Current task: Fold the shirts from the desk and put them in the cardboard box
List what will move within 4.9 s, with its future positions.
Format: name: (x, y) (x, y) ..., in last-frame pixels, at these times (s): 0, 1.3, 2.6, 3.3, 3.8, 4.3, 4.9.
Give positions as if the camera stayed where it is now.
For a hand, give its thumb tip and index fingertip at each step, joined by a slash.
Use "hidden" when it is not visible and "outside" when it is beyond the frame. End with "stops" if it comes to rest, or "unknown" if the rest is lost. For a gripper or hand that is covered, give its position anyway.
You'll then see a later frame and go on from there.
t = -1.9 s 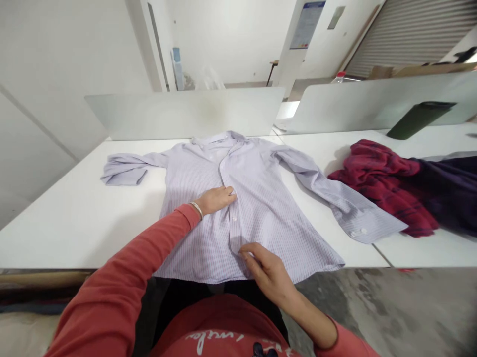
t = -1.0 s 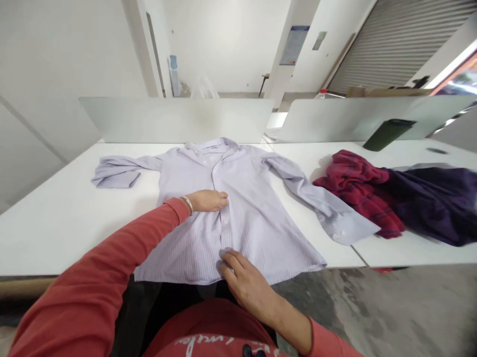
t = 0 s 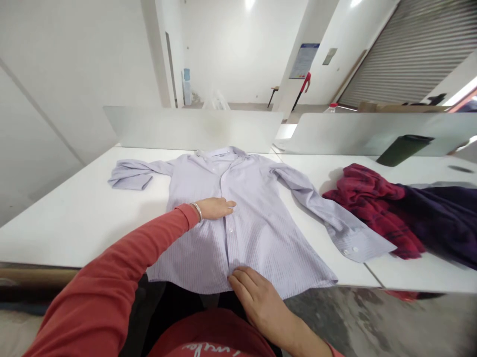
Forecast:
lavender striped button-up shirt: (227, 213) (227, 214) (225, 215) (223, 198) (228, 195) stops
left hand: (226, 210)/(228, 214) (226, 210)/(226, 208) (205, 300)/(218, 268) (237, 255)/(247, 243) unknown
right hand: (243, 289)/(228, 281) (234, 262)/(231, 250) (230, 226)/(226, 215) (220, 159)/(218, 161) (204, 149)/(203, 151) (220, 155)/(219, 154) (215, 149)/(216, 151)

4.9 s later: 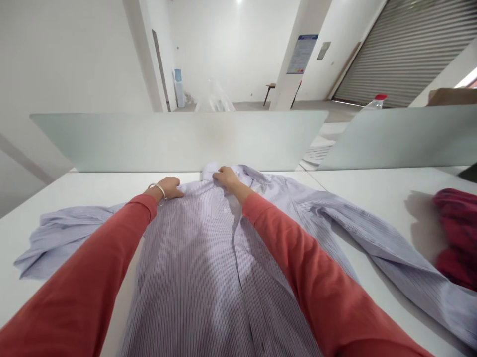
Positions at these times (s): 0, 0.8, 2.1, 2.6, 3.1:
left hand: (182, 194)/(178, 189) (232, 191)/(225, 188) (215, 182)/(208, 181) (225, 190)/(221, 186) (209, 160)/(211, 162)
right hand: (215, 173)/(216, 175) (264, 175)/(269, 172) (263, 173)/(269, 163) (259, 172)/(262, 165) (274, 166)/(273, 163)

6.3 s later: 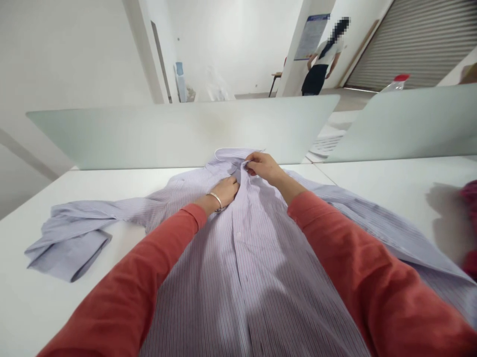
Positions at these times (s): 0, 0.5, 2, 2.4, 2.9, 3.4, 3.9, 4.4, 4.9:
lavender striped button-up shirt: (241, 243) (240, 241) (241, 240) (239, 240) (238, 242) (242, 269) (266, 344) outside outside
left hand: (234, 189)/(236, 190) (222, 181)/(226, 177) (225, 185)/(227, 185) (229, 204)/(237, 192) (232, 226)/(239, 218) (237, 257)/(241, 234) (240, 277)/(248, 256) (247, 348)/(254, 303) outside
right hand: (249, 166)/(246, 164) (237, 172)/(231, 172) (228, 179)/(226, 170) (229, 186)/(226, 182) (227, 184)/(225, 179) (221, 194)/(222, 183) (253, 248)/(250, 224) outside/(264, 312) outside

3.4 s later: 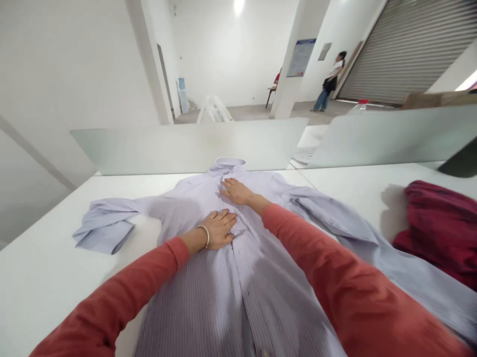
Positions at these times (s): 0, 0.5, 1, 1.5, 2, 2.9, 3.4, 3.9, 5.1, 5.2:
lavender striped button-up shirt: (236, 244) (248, 277) (258, 312) (258, 312) (258, 312) (239, 273) (243, 263) (234, 249) (234, 246) (229, 247)
left hand: (233, 239)/(236, 224) (234, 250)/(240, 237) (238, 293)/(244, 268) outside/(252, 327) outside outside/(294, 318) (288, 261)/(279, 252) (280, 218)/(277, 222) (177, 172)/(195, 170) (175, 171)/(193, 171)
right hand: (221, 194)/(221, 185) (242, 226)/(241, 212) (256, 305)/(250, 271) outside/(279, 312) outside outside outside outside (285, 185)/(280, 180) (298, 194)/(294, 185)

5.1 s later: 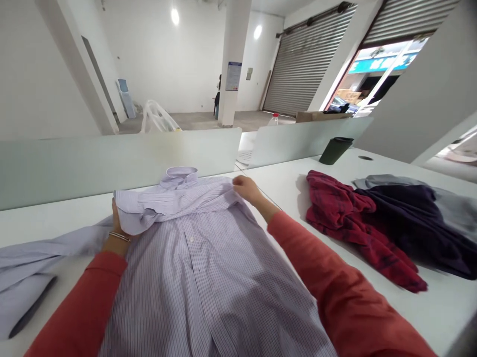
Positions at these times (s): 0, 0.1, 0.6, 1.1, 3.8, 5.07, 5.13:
lavender striped button-up shirt: (198, 258) (194, 259) (194, 257) (203, 250) (211, 248) (218, 244) (218, 244)
left hand: (118, 194)/(142, 188) (114, 193)/(140, 189) (174, 186)/(173, 183) (234, 178)/(234, 181) outside unknown
right hand: (232, 190)/(228, 186) (243, 196)/(239, 188) (247, 201)/(244, 200) (255, 204)/(251, 203) (239, 259)/(230, 234) (217, 295)/(214, 269) (214, 298)/(211, 271)

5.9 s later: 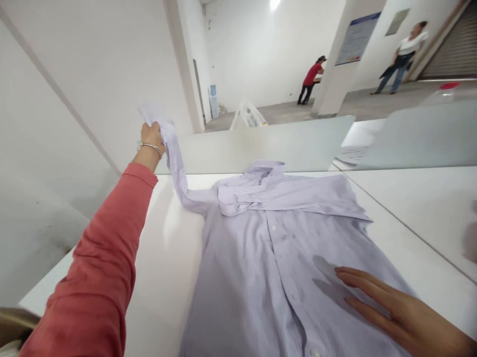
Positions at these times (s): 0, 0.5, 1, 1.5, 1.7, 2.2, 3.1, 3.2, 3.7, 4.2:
lavender striped button-up shirt: (278, 246) (278, 246) (278, 245) (276, 237) (277, 237) (277, 237) (266, 233) (267, 233) (266, 233) (274, 236)
right hand: (349, 298)/(331, 277) (394, 327)/(367, 296) (342, 226)/(332, 218) (300, 191)/(314, 194) (299, 194)/(308, 199) (311, 193)/(311, 194) (215, 185)/(214, 188) (217, 183)/(216, 186) (211, 184)/(212, 188) (221, 181)/(223, 174)

